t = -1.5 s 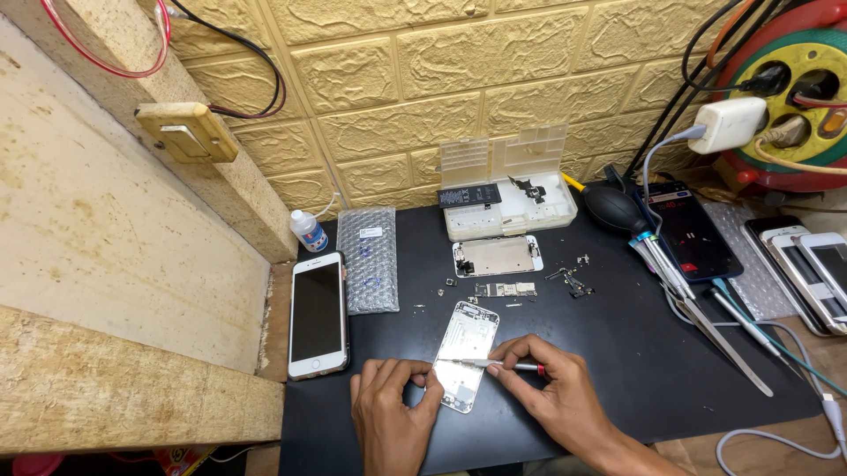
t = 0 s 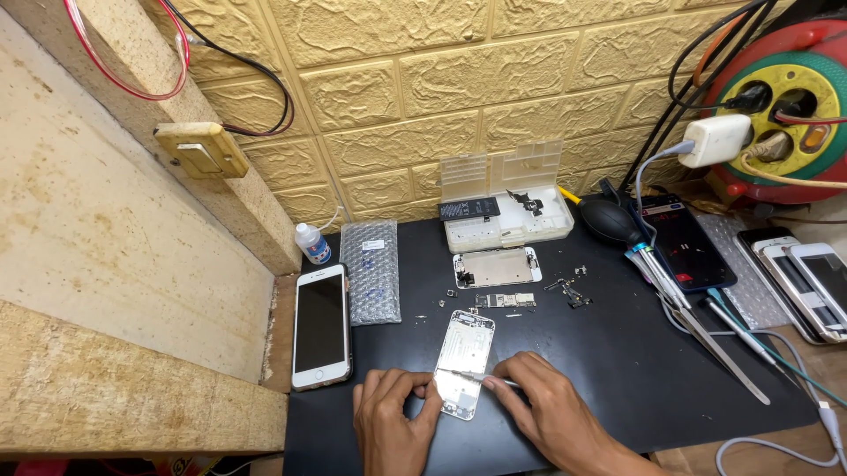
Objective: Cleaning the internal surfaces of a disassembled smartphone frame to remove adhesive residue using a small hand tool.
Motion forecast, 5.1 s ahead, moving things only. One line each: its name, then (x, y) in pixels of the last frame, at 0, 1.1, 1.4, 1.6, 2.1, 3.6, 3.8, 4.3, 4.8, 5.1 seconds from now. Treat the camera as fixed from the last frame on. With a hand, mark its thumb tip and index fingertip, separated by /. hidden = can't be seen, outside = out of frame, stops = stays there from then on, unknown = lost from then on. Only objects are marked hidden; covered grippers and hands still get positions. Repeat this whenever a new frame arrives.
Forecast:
silver smartphone frame: (463, 364) (462, 365) (463, 365) (464, 366) (479, 381) (481, 372) (480, 372) (475, 373) stops
silver precision screwdriver with red cap: (495, 381) (499, 379) (498, 380) (508, 365) (579, 304) (473, 294) (470, 294) (441, 289) (434, 287) (431, 291)
left hand: (436, 384)/(434, 388) (437, 382)/(434, 390) (436, 383)/(433, 390) (434, 385)/(434, 385) (437, 376)/(442, 376) (438, 362)/(440, 357) stops
right hand: (487, 384)/(494, 384) (485, 383)/(492, 380) (483, 386)/(495, 386) (506, 375)/(514, 372) (577, 308)/(575, 320) (462, 307)/(477, 260) (462, 306)/(475, 260) (437, 298)/(449, 255) (430, 295)/(445, 258) (428, 298)/(441, 258)

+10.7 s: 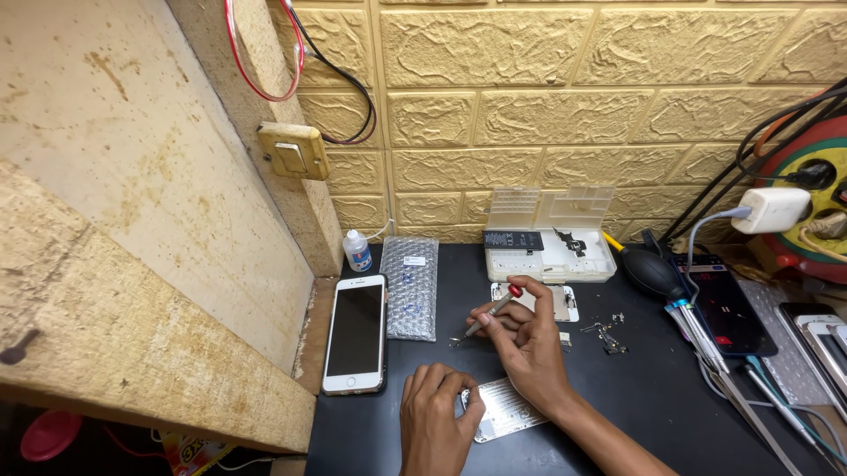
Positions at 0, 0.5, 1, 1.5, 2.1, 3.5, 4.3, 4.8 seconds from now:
silver precision screwdriver with red cap: (490, 313) (562, 349) (561, 418) (550, 431) (543, 428) (536, 434) (528, 434) (526, 432)
left hand: (468, 389)/(470, 390) (465, 401)/(468, 405) (473, 407)/(475, 409) (474, 412)/(479, 405) stops
right hand: (483, 318)/(505, 284) (560, 351)/(588, 344) (552, 422)/(562, 426) (543, 435)/(552, 444) (537, 434)/(546, 441) (528, 442)/(528, 427) (517, 434)/(531, 438) (510, 431)/(527, 438)

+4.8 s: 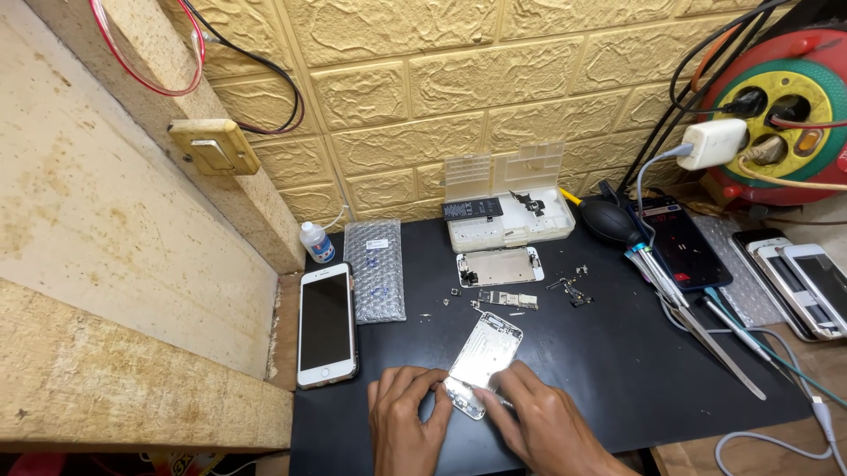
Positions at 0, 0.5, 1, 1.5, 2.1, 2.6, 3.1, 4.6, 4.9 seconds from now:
silver smartphone frame: (482, 365) (482, 366) (483, 367) (488, 370) (496, 376) stops
silver precision screwdriver with red cap: (496, 397) (497, 398) (545, 370) (594, 345) (594, 344) stops
left hand: (442, 386)/(448, 376) (441, 388)/(448, 378) (443, 388)/(449, 376) (452, 374)/(455, 368) (461, 359)/(469, 358) (419, 318)/(423, 313) stops
right hand: (480, 398)/(498, 401) (478, 399)/(501, 401) (527, 372)/(539, 370) (581, 341)/(589, 352) (586, 342)/(588, 354) (583, 340)/(588, 351) stops

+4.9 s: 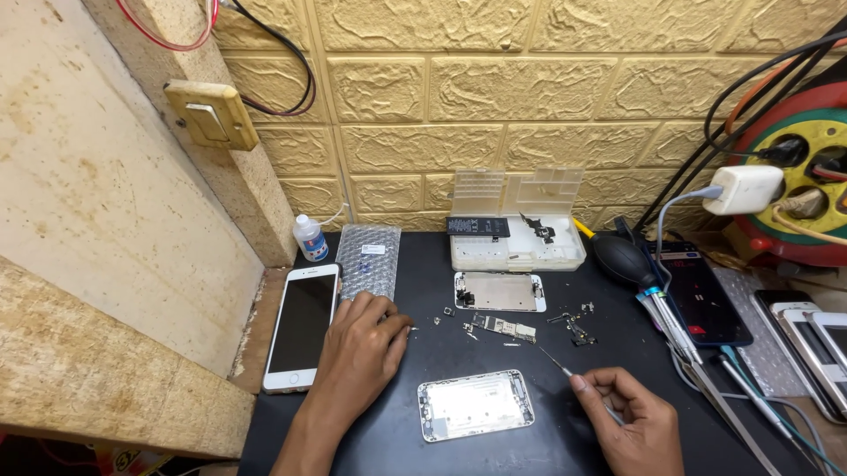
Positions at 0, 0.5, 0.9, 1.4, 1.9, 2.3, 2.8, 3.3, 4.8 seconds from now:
silver precision screwdriver with red cap: (584, 385) (582, 384) (581, 385) (588, 375) (514, 369) (506, 367) (491, 379) stops
left hand: (406, 329)/(408, 321) (408, 329)/(408, 322) (407, 322)/(402, 327) (447, 342)/(442, 342) (473, 372)/(466, 378) (473, 373)/(466, 377) (453, 370)/(450, 373) (465, 376)/(458, 376) (466, 379)/(457, 378)
right hand: (577, 383)/(577, 390) (575, 382)/(577, 390) (575, 380)/(578, 393) (589, 374)/(576, 380) (485, 381)/(489, 386) (484, 384)/(491, 387) (480, 387)/(479, 382) (480, 389)/(485, 389) (485, 383)/(486, 381)

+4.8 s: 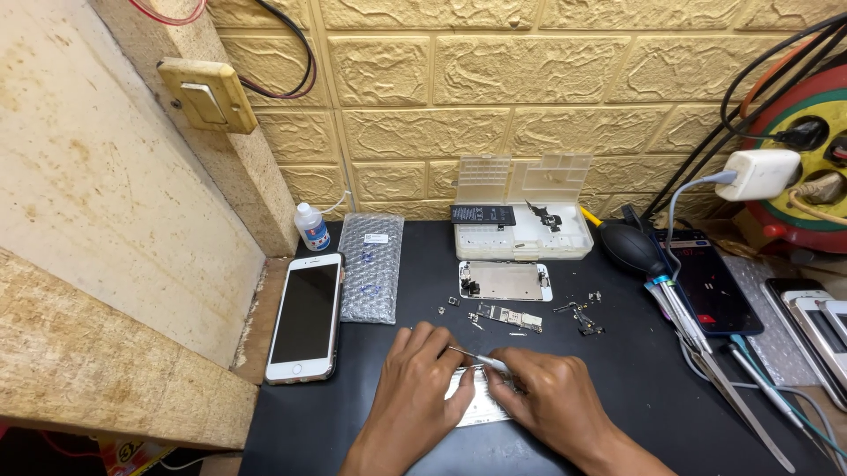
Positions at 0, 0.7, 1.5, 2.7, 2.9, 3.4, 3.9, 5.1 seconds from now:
silver smartphone frame: (482, 395) (480, 395) (478, 394) (486, 392) (485, 399) (474, 416) (473, 415) (479, 406)
silver precision screwdriver with red cap: (496, 365) (503, 362) (495, 360) (511, 351) (514, 343) (475, 344) (466, 342) (486, 345)
left hand: (472, 367)/(464, 366) (474, 363)/(466, 364) (472, 363)/(466, 364) (475, 364)/(466, 365) (460, 379)/(453, 385) (456, 375)/(453, 385) stops
right hand: (492, 371)/(493, 369) (496, 371)/(493, 369) (487, 371)/(491, 370) (490, 364)/(488, 351) (511, 339)/(508, 345) (459, 345)/(464, 344) (450, 345)/(454, 344) (474, 341)/(485, 355)

